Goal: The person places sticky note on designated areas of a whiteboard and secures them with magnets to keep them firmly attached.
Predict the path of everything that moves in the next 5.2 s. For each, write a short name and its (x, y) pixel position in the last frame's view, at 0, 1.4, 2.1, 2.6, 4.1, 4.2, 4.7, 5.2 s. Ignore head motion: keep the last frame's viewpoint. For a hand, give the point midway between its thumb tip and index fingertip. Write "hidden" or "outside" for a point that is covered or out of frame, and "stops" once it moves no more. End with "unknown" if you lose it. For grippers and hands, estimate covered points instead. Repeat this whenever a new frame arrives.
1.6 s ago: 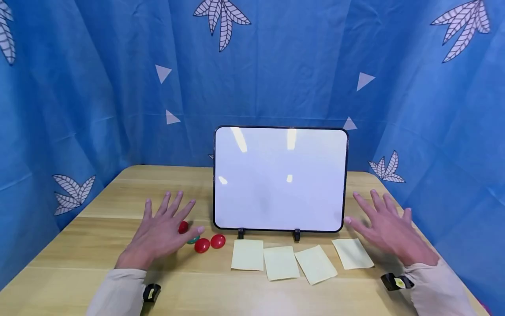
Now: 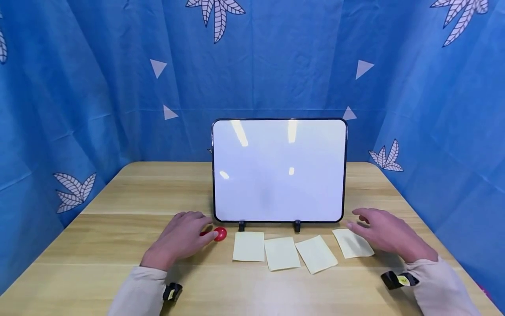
yellow sticky note: (353, 243) (354, 241) (352, 235) (353, 231) (351, 221) (349, 219) (341, 209) (342, 196)
round red magnet: (220, 233) (221, 233) (219, 232) (219, 231) (220, 226) (219, 226) (221, 223) (220, 220)
right hand: (347, 220) (351, 230) (352, 225) (352, 218) (353, 207) (352, 204) (346, 194) (348, 181)

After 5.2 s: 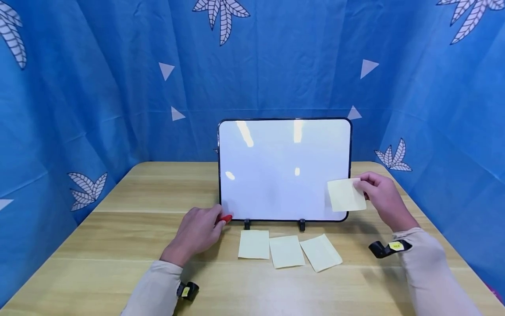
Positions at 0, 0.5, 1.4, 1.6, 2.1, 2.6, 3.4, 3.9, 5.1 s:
yellow sticky note: (346, 195) (341, 182) (339, 172) (341, 170) (340, 170) (339, 168) stops
round red magnet: (226, 219) (227, 218) (240, 205) (243, 201) (258, 190) (269, 182) (285, 173) (301, 167) (331, 151)
left hand: (219, 224) (221, 223) (234, 213) (237, 208) (252, 197) (263, 187) (278, 175) (295, 169) (326, 153)
right hand: (353, 180) (346, 168) (349, 160) (351, 160) (349, 159) (349, 158) (347, 160) (349, 158) (351, 156)

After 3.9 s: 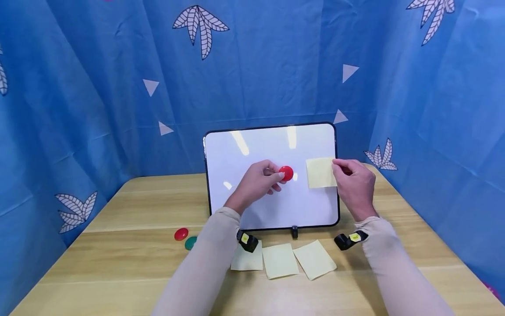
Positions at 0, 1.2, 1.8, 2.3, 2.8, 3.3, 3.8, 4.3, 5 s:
round red magnet: (286, 173) (315, 155) (320, 154) stops
left hand: (281, 175) (310, 157) (315, 156) (317, 157) (314, 156) (312, 158) (291, 171) (273, 191) (241, 207)
right hand: (333, 161) (335, 159) (334, 159) (334, 159) (335, 163) (335, 166) (332, 180) (319, 201) (314, 227)

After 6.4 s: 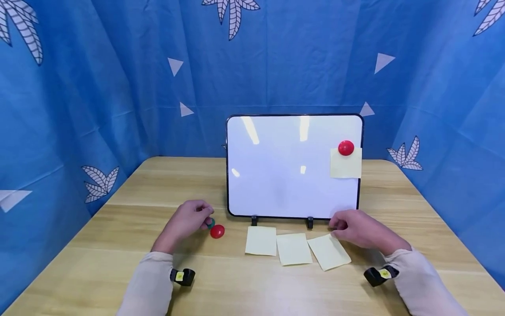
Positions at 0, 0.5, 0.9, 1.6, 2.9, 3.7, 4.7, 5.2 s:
yellow sticky note: (329, 251) (330, 250) (329, 250) (330, 247) (330, 237) (333, 230) (329, 217) (324, 206)
left hand: (209, 212) (207, 219) (207, 224) (215, 227) stops
right hand: (328, 234) (329, 237) (332, 238) (330, 233) (330, 221) (331, 214) (331, 202) (327, 190)

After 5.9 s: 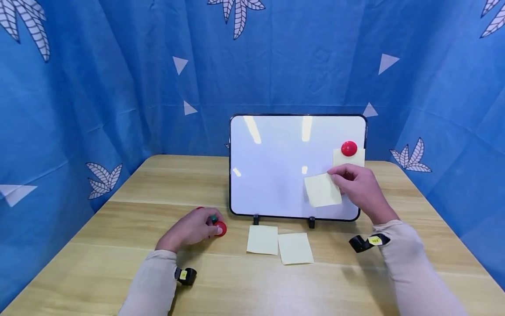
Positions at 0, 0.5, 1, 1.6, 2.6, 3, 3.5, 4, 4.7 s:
yellow sticky note: (323, 190) (321, 175) (316, 165) (320, 162) stops
round red magnet: (219, 229) (220, 229) (220, 229) (221, 229) (231, 215) (240, 212) (248, 198) (260, 187) (277, 174)
left hand: (219, 230) (219, 230) (219, 230) (220, 230) (228, 215) (236, 212) (244, 198) (257, 187) (274, 172)
right hand: (328, 173) (328, 164) (327, 156) stops

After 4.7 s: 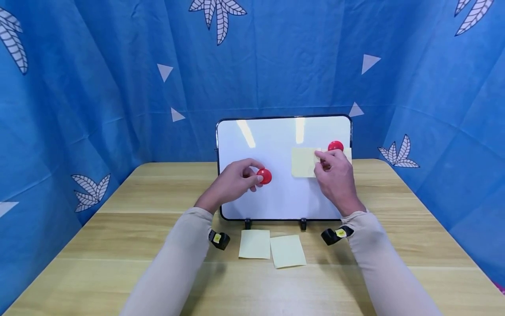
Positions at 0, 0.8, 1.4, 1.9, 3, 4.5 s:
round red magnet: (264, 176) (282, 168) (293, 159) (302, 153) (308, 147) (307, 146)
left hand: (261, 175) (278, 166) (287, 158) (296, 153) (301, 144) (282, 157)
right hand: (314, 158) (313, 158) (313, 158) (314, 158) (313, 161) (306, 167)

